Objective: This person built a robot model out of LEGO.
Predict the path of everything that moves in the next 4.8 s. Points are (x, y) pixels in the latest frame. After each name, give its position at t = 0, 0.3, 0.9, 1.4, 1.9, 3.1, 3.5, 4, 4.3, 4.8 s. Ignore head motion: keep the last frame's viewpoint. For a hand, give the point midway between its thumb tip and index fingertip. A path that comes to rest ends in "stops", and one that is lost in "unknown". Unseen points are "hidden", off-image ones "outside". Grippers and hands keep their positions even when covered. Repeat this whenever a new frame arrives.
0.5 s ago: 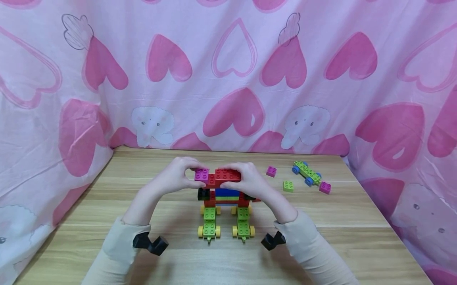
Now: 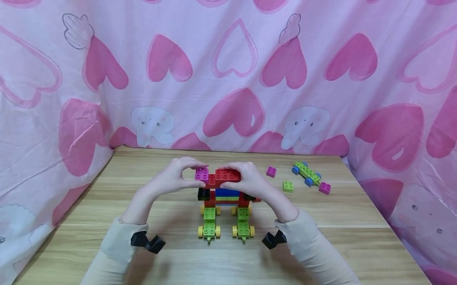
magenta 2x2 brick: hidden hidden hidden hidden (193, 174) (193, 167) (188, 161) (188, 160) (188, 165) (188, 168)
left hand: (206, 175) (199, 164) (197, 165) (203, 169) (205, 173) (196, 168) (191, 161) (191, 161) (192, 167) (192, 171)
right hand: (220, 177) (219, 177) (208, 172) (202, 176) stops

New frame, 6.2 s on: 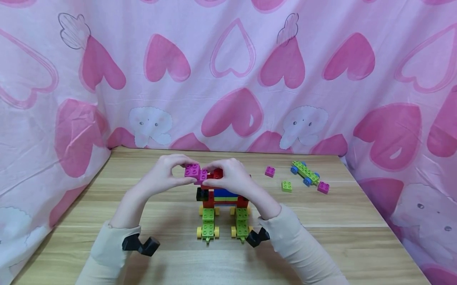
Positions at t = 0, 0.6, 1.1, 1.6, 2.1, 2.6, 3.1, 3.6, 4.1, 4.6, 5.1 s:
left hand: (196, 174) (198, 174) (198, 174) (198, 174) (198, 174) (202, 171) (220, 169) (238, 167) (242, 173) (241, 178) (239, 179)
right hand: (202, 176) (202, 176) (202, 176) (202, 176) (201, 176) (207, 163) (239, 150) (262, 152) (270, 160) (270, 167) (269, 171)

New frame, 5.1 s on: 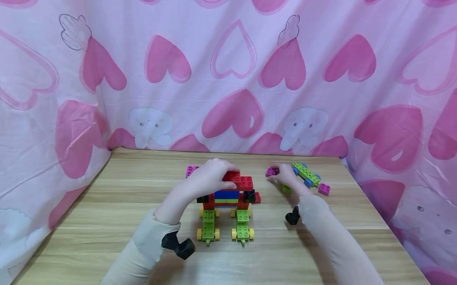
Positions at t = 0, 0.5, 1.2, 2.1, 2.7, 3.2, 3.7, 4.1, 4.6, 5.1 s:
magenta 2x2 brick: (271, 172) (270, 172) (269, 166) (262, 166) (257, 173) (255, 176) stops
right hand: (270, 173) (269, 172) (268, 166) (260, 167) (255, 176) (253, 179) stops

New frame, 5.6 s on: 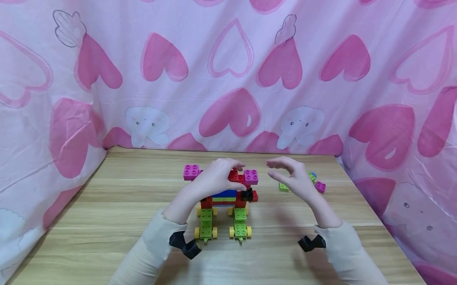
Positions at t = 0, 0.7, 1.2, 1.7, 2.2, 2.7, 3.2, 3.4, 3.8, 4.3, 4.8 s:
magenta 2x2 brick: (321, 188) (321, 188) (321, 188) (321, 188) (321, 187) (321, 186) (325, 179) (324, 173) (303, 166) (278, 165) (264, 169)
left hand: (247, 178) (253, 170) (254, 174) (253, 178) stops
right hand: (270, 168) (307, 165) (321, 171) (325, 180) (322, 186) (320, 186) (324, 179) (323, 172) (302, 165) (277, 165) (261, 171)

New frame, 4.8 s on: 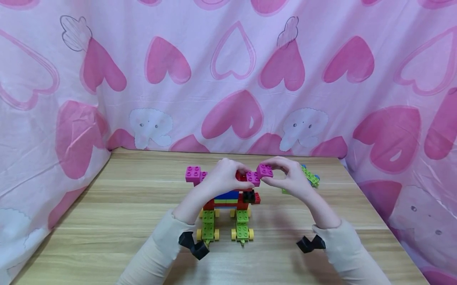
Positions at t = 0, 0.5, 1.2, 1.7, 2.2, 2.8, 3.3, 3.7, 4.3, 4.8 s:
right hand: (263, 172) (258, 174) (257, 174) (258, 175) (257, 176) (257, 176) (263, 174) (263, 182) (257, 191) (256, 198)

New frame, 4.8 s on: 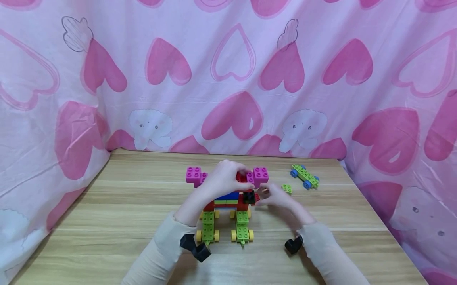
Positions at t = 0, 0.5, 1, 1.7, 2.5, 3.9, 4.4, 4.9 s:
red 2x2 brick: (257, 199) (258, 199) (258, 198) (258, 194) hidden (235, 159) (229, 169) (227, 173)
left hand: (254, 180) (254, 180) (254, 180) (255, 180) (251, 175) (223, 178) (222, 182) (222, 183)
right hand: (256, 199) (255, 200) (254, 201) (256, 198) (264, 174) (233, 159) (228, 170) (226, 175)

